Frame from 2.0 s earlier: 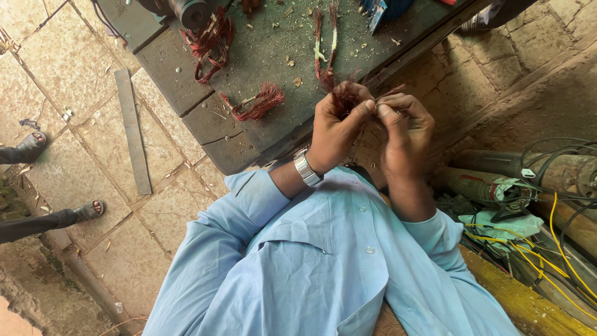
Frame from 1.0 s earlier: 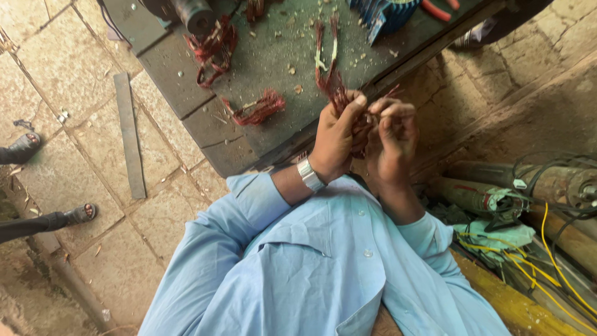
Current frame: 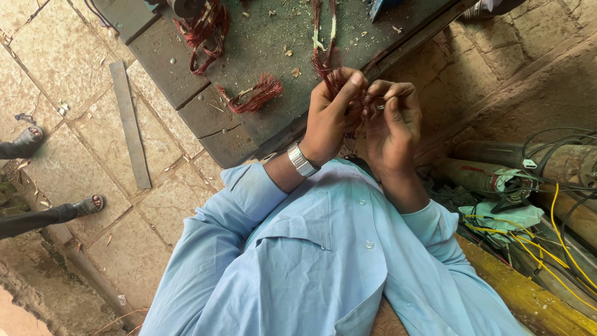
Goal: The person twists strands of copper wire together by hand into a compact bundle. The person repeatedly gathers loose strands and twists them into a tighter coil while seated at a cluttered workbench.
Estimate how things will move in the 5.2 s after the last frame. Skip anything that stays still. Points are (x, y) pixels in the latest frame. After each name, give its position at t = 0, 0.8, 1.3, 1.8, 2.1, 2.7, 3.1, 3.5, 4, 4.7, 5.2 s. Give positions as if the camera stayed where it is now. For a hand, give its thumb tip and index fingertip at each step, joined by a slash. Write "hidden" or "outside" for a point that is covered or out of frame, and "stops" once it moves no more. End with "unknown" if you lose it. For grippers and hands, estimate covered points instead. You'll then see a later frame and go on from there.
red copper wire bundle: (341, 91) (339, 93) (334, 88) (344, 94) (348, 95) (340, 95) (347, 97) (353, 100) (356, 103) (346, 93) (330, 94)
left hand: (354, 78)/(362, 87) (365, 94)/(365, 86) (347, 90)/(348, 85) (365, 105)/(364, 92) (362, 103)/(362, 91) (361, 101)/(360, 96) (364, 102)/(361, 98) (365, 107)/(363, 101) (368, 107)/(363, 102) (366, 96)/(363, 90) (348, 85)/(344, 79)
right hand: (393, 98)/(390, 94) (372, 103)/(375, 92) (383, 102)/(384, 96) (375, 103)/(372, 95) (375, 103)/(369, 98) (370, 109)/(367, 104) (373, 109)/(369, 103) (371, 112)/(369, 106) (376, 111)/(376, 112) (379, 106)/(374, 105) (366, 113)/(361, 113)

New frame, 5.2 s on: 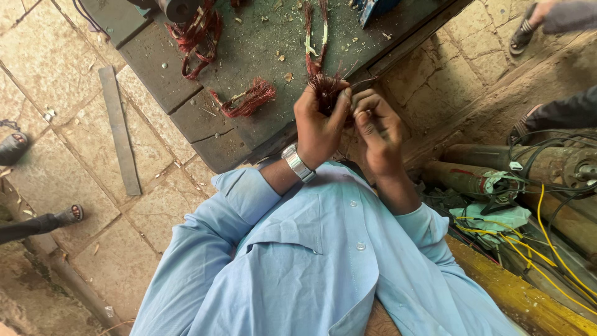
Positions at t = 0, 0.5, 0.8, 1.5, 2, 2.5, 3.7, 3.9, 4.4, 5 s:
red copper wire bundle: (328, 95) (324, 90) (344, 87) (333, 91) (343, 86) (364, 110) (383, 77) (379, 76) (387, 80) (381, 73)
left hand: (346, 86)/(341, 81) (343, 81)/(347, 86) (349, 93)/(357, 69) (340, 101)/(345, 100) (352, 96)/(358, 85) (371, 124)/(375, 121) (391, 86)/(399, 83) (401, 90)/(400, 83) (416, 92)/(414, 84) (402, 76)/(406, 69)
right hand: (363, 114)/(358, 114) (398, 97)/(405, 82) (359, 120)/(360, 86) (393, 95)/(391, 82) (367, 111)/(365, 103) (384, 98)/(389, 88) (449, 90)/(435, 85) (459, 90)/(445, 82) (422, 96)/(421, 91) (426, 92)/(426, 89)

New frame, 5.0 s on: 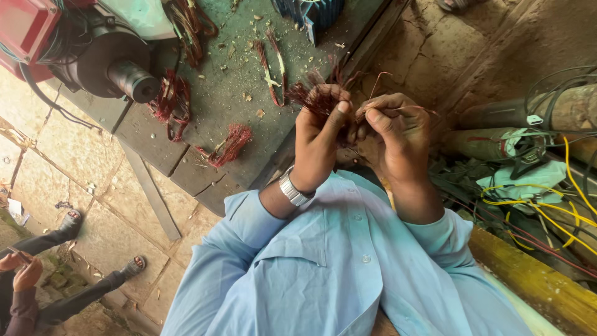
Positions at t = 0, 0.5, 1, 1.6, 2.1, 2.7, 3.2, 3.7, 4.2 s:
red copper wire bundle: (325, 105) (330, 110) (331, 110) (338, 110) (332, 106) (335, 107) (340, 110) (334, 111) (334, 111)
left hand: (344, 103)/(347, 94) (357, 112)/(355, 103) (356, 118)/(350, 99) (362, 119)/(359, 110) (349, 111)/(352, 101) (357, 116)/(357, 105) (363, 119)/(362, 108) (360, 115)/(360, 112) (359, 114)/(363, 111)
right hand: (374, 110)/(373, 107) (374, 116)/(375, 104) (377, 115)/(377, 112) (384, 111)/(387, 97) (385, 110)/(382, 106) (390, 111)/(390, 94) (391, 105)/(387, 103) (384, 108)/(380, 107) (388, 103)/(385, 103)

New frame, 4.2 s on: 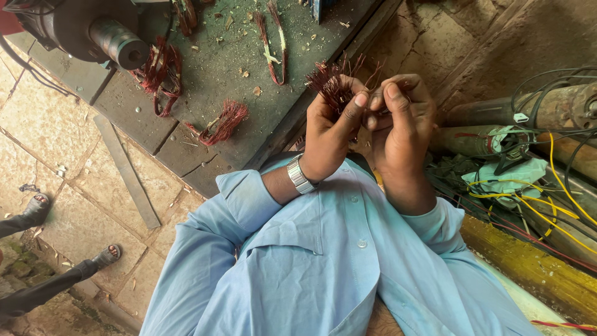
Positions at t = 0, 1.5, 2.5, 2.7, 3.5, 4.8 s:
red copper wire bundle: (336, 93) (339, 90) (353, 95) (350, 95) (331, 94) (324, 91)
left hand: (362, 97)/(365, 95) (359, 96)/(360, 89) (367, 103)/(367, 92) (364, 101)/(366, 91) (347, 101)/(346, 91) (332, 95)/(333, 81)
right hand: (392, 87)/(388, 87) (374, 101)/(382, 82) (381, 93)/(383, 88) (387, 91)/(386, 91) (372, 85)/(368, 84) (370, 93)/(368, 91)

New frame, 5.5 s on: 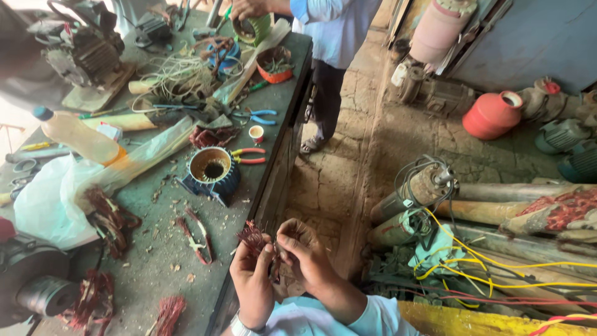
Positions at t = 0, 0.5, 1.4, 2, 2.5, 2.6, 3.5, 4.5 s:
red copper wire bundle: (257, 245) (265, 236) (272, 238) (259, 238) (265, 241) (268, 240) (265, 236) (261, 240)
left hand: (268, 247)/(268, 239) (273, 244)/(274, 235) (281, 242)/(279, 239) (270, 238)/(268, 237) (278, 244)/(272, 242) (279, 244)/(273, 241) (266, 241)/(272, 237) (264, 240)/(267, 236)
right hand: (281, 238)/(281, 236) (289, 230)/(289, 226) (292, 237)/(289, 232) (286, 239)/(287, 236) (289, 241)/(283, 230) (287, 241)/(284, 232) (287, 241)/(284, 227) (286, 235)/(285, 234)

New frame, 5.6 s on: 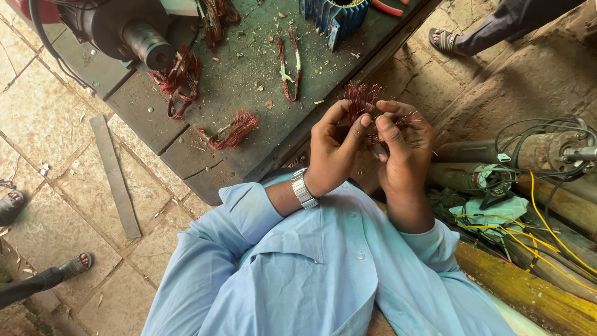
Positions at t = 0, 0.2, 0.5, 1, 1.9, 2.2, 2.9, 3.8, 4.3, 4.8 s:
red copper wire bundle: (361, 110) (362, 109) (363, 112) (357, 108) (352, 110) (354, 111) (348, 108) (346, 111) (348, 112) (351, 112)
left hand: (366, 118)/(369, 110) (367, 120)/(371, 112) (369, 120)/(371, 120) (366, 116)/(368, 111) (365, 119)/(364, 113) (367, 123)/(367, 112) (361, 120)/(360, 113) (359, 120)/(360, 114) (362, 121)/(363, 116) (359, 123)/(353, 113)
right hand: (383, 120)/(385, 106) (387, 119)/(386, 106) (395, 112)/(389, 111) (392, 118)/(395, 119) (385, 115)/(386, 119) (381, 113)/(387, 101) (397, 110)/(392, 115) (386, 110)/(381, 103) (393, 106)/(386, 114) (384, 107)/(376, 105)

